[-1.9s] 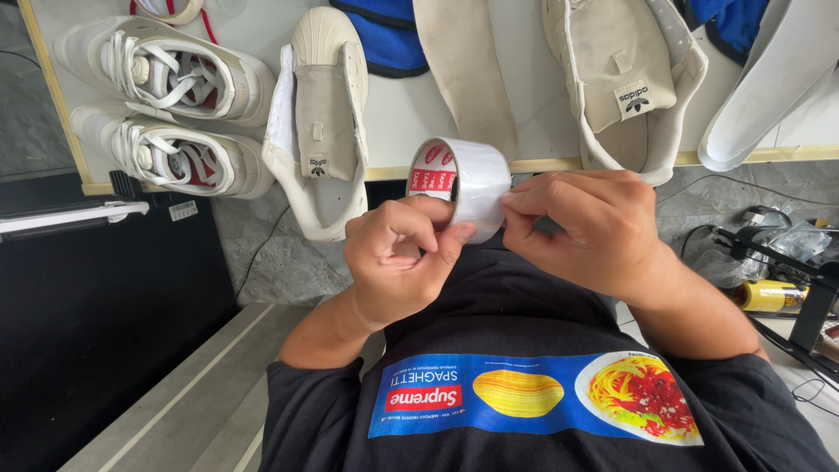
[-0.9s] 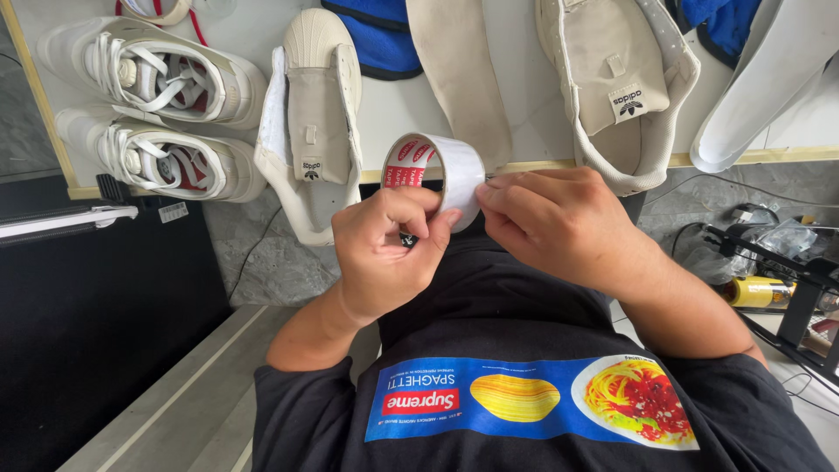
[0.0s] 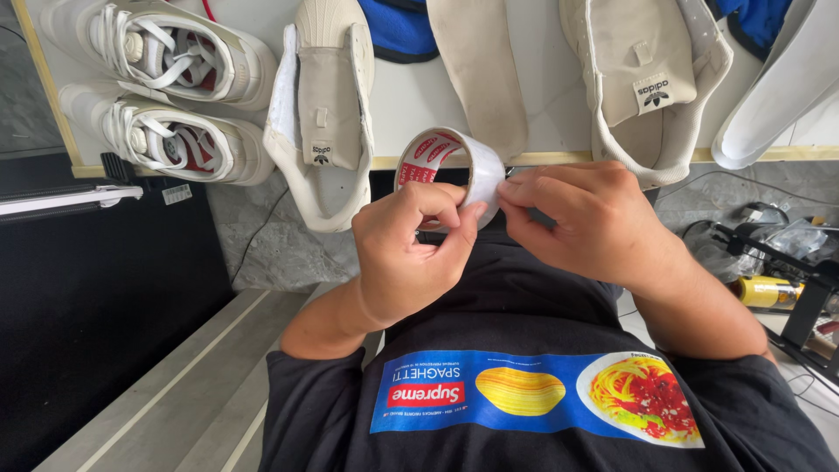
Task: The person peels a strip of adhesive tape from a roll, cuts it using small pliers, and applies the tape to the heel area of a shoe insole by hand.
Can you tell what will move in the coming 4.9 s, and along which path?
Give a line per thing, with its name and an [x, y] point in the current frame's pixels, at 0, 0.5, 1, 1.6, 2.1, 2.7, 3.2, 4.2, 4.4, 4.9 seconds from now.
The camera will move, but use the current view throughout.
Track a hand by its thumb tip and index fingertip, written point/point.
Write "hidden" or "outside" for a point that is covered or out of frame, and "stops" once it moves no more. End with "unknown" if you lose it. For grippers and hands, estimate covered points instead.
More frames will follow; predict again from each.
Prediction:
roll of clear adhesive tape: [451, 174] [454, 175] [452, 173] [458, 178] [458, 177] [457, 174] [471, 185] stops
left hand: [480, 205]/[449, 215] [476, 201]/[443, 211] [481, 202]/[448, 219] [481, 204]/[445, 215] [492, 213]/[457, 227] [492, 213]/[456, 236] [494, 226]/[456, 243] [513, 250]/[467, 255] [512, 231]/[467, 232] [512, 238]/[478, 235]
right hand: [510, 204]/[512, 190] [510, 200]/[511, 190] [506, 205]/[511, 194] [514, 206]/[518, 194] [515, 198]/[521, 192] [518, 199]/[518, 185] [526, 208]/[537, 202] [540, 191]/[536, 185] [529, 197]/[527, 187] [533, 218]/[530, 192]

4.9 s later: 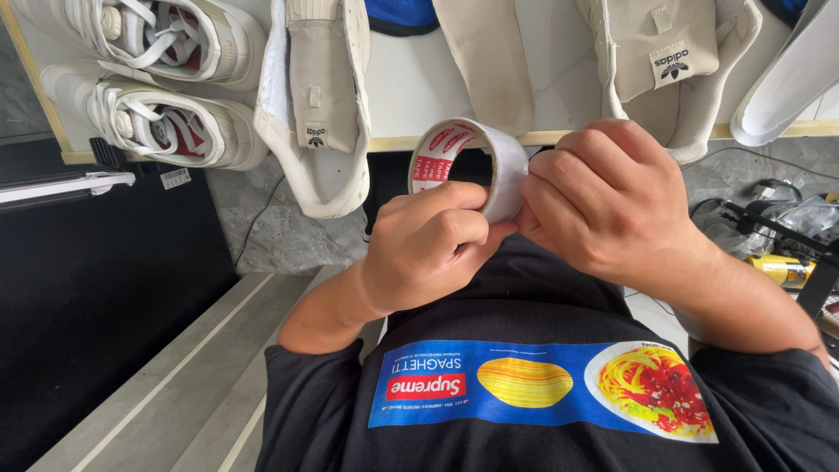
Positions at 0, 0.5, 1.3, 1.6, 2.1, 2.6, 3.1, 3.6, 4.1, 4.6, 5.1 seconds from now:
roll of clear adhesive tape: [469, 168] [459, 168] [475, 177] [468, 171] [473, 180] [478, 177] [475, 174] [480, 179] [481, 180] [469, 173] [477, 172]
left hand: [517, 228]/[481, 226] [512, 228]/[479, 233] [520, 242]/[474, 243] [521, 230]/[476, 240] [521, 233]/[474, 245] [524, 237]/[477, 250] [524, 231]/[487, 248] [526, 243]/[468, 254] [524, 243]/[469, 253] [520, 231]/[474, 249] [515, 241]/[473, 251]
right hand: [539, 207]/[536, 179] [525, 187]/[527, 172] [540, 185]/[543, 180] [530, 190]/[533, 180] [537, 200]/[538, 187] [534, 182]/[547, 183] [534, 188]/[539, 178] [544, 190]/[549, 182] [546, 184]/[551, 173] [540, 201]/[542, 185] [539, 194]/[553, 189]

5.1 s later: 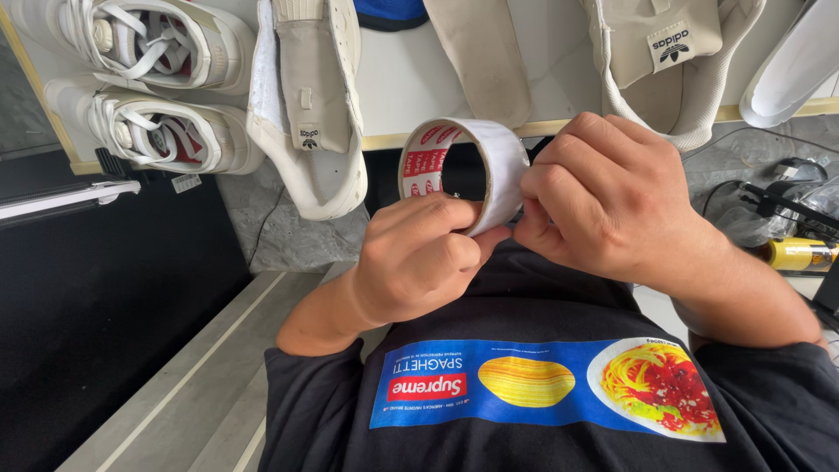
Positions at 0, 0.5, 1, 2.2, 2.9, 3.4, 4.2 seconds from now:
roll of clear adhesive tape: [464, 172] [459, 175] [476, 186] [465, 210] [457, 206] [451, 227] [471, 254]
strip of clear tape: hidden hidden hidden [524, 194] [537, 159] [508, 178] [485, 205]
left hand: [507, 240]/[461, 253] [495, 245]/[438, 250] [503, 262]/[446, 255] [467, 259]/[448, 244] [459, 248]/[449, 180] [448, 251]/[457, 158] [491, 244]/[480, 223]
right hand: [530, 191]/[541, 187] [542, 213]/[547, 175] [560, 187]/[576, 175] [569, 196]/[534, 195] [586, 132]/[628, 115] [547, 168]/[557, 131] [520, 200]/[490, 164]

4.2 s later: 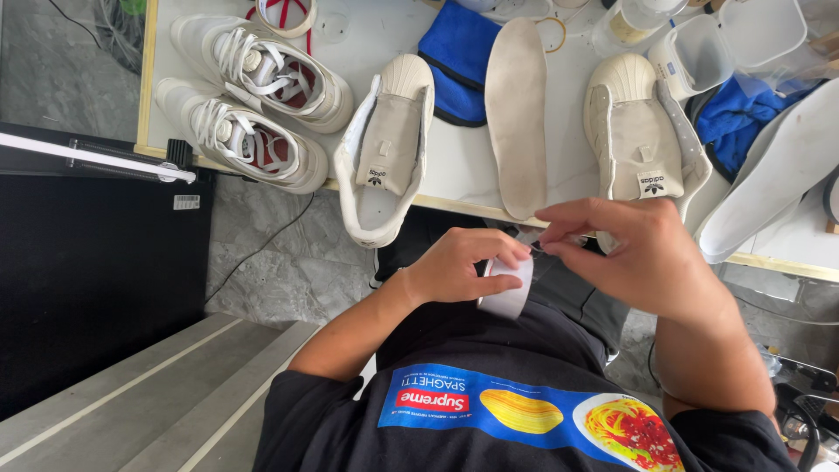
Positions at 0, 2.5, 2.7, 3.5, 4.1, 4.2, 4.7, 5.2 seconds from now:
roll of clear adhesive tape: [506, 285] [561, 170] [561, 148] [565, 161] [565, 167] [562, 164] [559, 154] [555, 151]
small red-handled snips: hidden hidden [398, 114] [501, 147] [528, 146] [532, 147] [530, 149] [514, 139]
right hand: [561, 243]/[547, 211] [638, 158]/[638, 162] [652, 146]/[651, 149] [618, 140]/[610, 140] [597, 141]/[596, 143] [595, 140]/[597, 143] [581, 136]/[587, 140] [615, 122]/[612, 118]

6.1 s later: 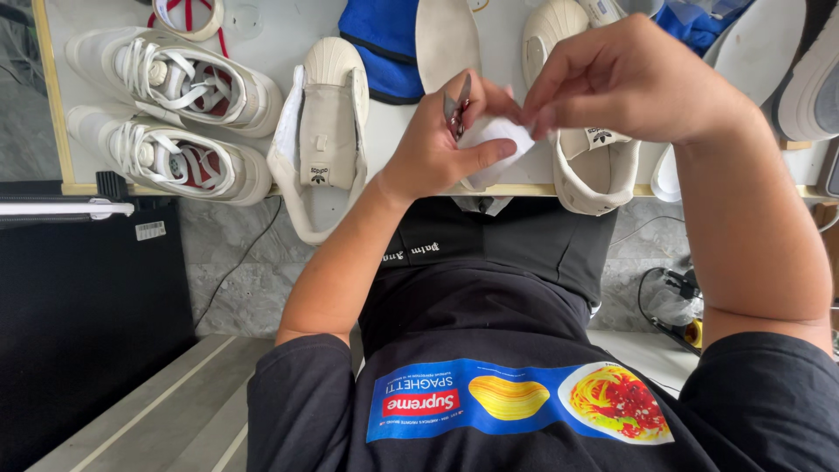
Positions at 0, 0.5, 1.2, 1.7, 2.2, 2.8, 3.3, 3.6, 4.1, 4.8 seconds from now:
roll of clear adhesive tape: [496, 148] [486, 161] [493, 155] [481, 137] [491, 205] [476, 298] [481, 320] [481, 322] stops
small red-handled snips: [456, 111] [450, 124] [516, 76] [556, 122] [561, 195] [537, 278] [535, 284] [535, 286] [520, 286] [523, 287]
strip of clear tape: hidden hidden hidden [479, 72] [481, 146] [485, 238] [495, 246] stops
left hand: [515, 145]/[462, 119] [512, 133]/[462, 131] [509, 120]/[503, 86] [471, 88]/[477, 79] [456, 189]/[463, 196] [478, 236]/[496, 250] [488, 248]/[510, 257] [486, 248]/[508, 259] [490, 246]/[511, 260] [488, 242]/[513, 255]
right hand: [547, 113]/[540, 105] [571, 152]/[556, 96] [542, 64]/[536, 64] [561, 131]/[539, 131] [546, 224]/[542, 176] [537, 301]/[516, 267] [530, 304]/[512, 285] [530, 309]/[512, 286] [521, 310]/[509, 294] [520, 311]/[507, 290]

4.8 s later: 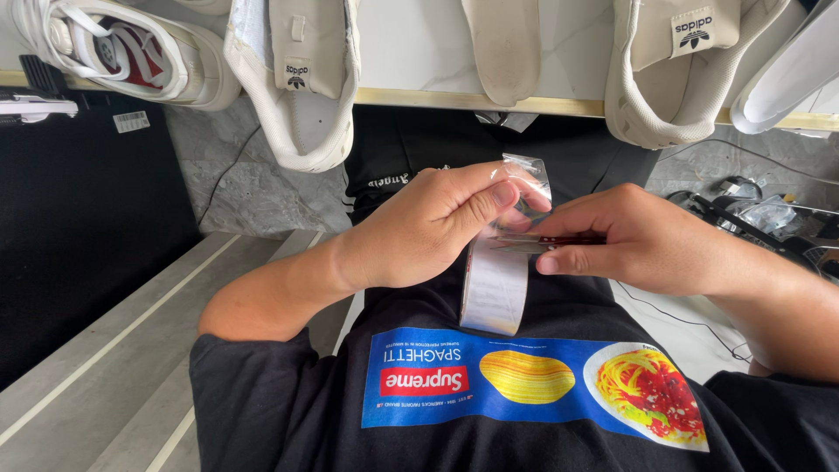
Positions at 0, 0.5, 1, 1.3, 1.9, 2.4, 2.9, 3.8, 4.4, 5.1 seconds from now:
roll of clear adhesive tape: [494, 290] [495, 294] [488, 283] [488, 283] outside outside outside outside outside hidden
small red-handled snips: [545, 240] [541, 238] [592, 216] [588, 215] outside outside outside outside outside hidden
strip of clear tape: [523, 189] [528, 198] [513, 184] [490, 166] [217, 71] [262, 121] [303, 123] [328, 89] [531, 104] [576, 142]
left hand: [513, 187]/[541, 203] [523, 195]/[549, 211] [485, 167]/[524, 185] [454, 147]/[498, 168] [138, 87]/[196, 43] [219, 116]/[259, 93] [258, 108]/[300, 97] [286, 79]/[320, 49] [510, 133]/[558, 73] [486, 170]/[505, 103]
right hand: [538, 268]/[524, 239] [530, 264]/[537, 252] [592, 239]/[568, 220] [548, 262]/[587, 243] outside outside outside outside [574, 111]/[544, 89] [613, 154]/[621, 164]

